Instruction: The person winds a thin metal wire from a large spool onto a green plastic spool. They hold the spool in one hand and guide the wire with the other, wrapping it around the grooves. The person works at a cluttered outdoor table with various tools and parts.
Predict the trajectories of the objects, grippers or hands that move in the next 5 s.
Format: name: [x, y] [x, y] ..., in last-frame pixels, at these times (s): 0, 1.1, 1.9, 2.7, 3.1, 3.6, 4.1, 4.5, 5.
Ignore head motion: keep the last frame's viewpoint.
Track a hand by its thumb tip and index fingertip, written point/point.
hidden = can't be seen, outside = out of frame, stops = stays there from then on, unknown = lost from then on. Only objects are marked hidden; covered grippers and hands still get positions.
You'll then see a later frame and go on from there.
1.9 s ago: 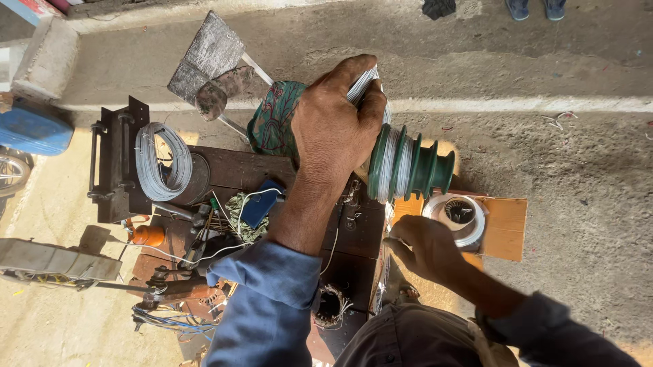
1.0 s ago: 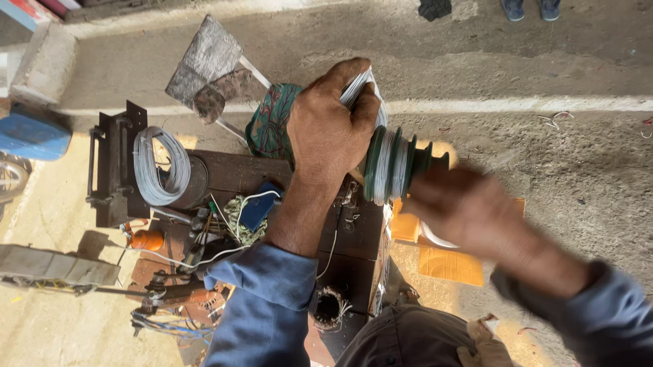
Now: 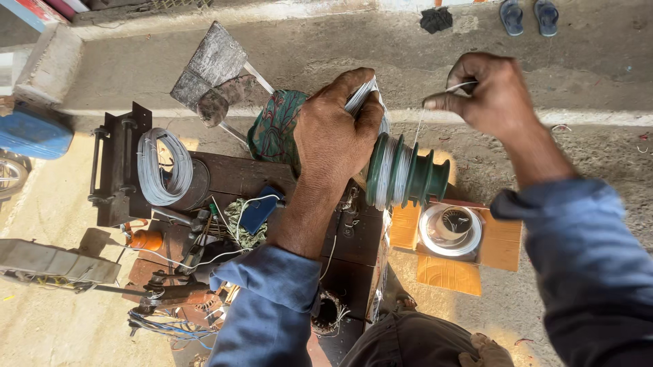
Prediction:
right hand: [421, 105]/[441, 103] [413, 157]/[409, 161] [406, 153]/[410, 161] [409, 141]/[419, 145] [389, 245]/[405, 249] [404, 160]/[407, 164] [409, 206]/[423, 200] [402, 179]/[410, 188] [414, 184]/[434, 184]

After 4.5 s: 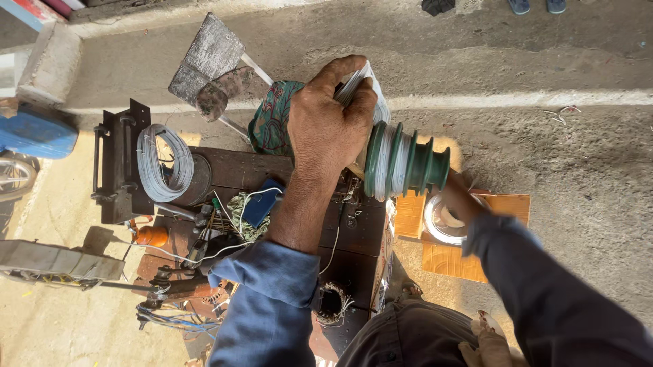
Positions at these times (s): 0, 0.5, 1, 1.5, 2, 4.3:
right hand: [404, 168]/[412, 176] [414, 172]/[435, 171] [407, 191]/[409, 198] [425, 197]/[441, 198] [413, 194]/[417, 188] [413, 210]/[406, 206]

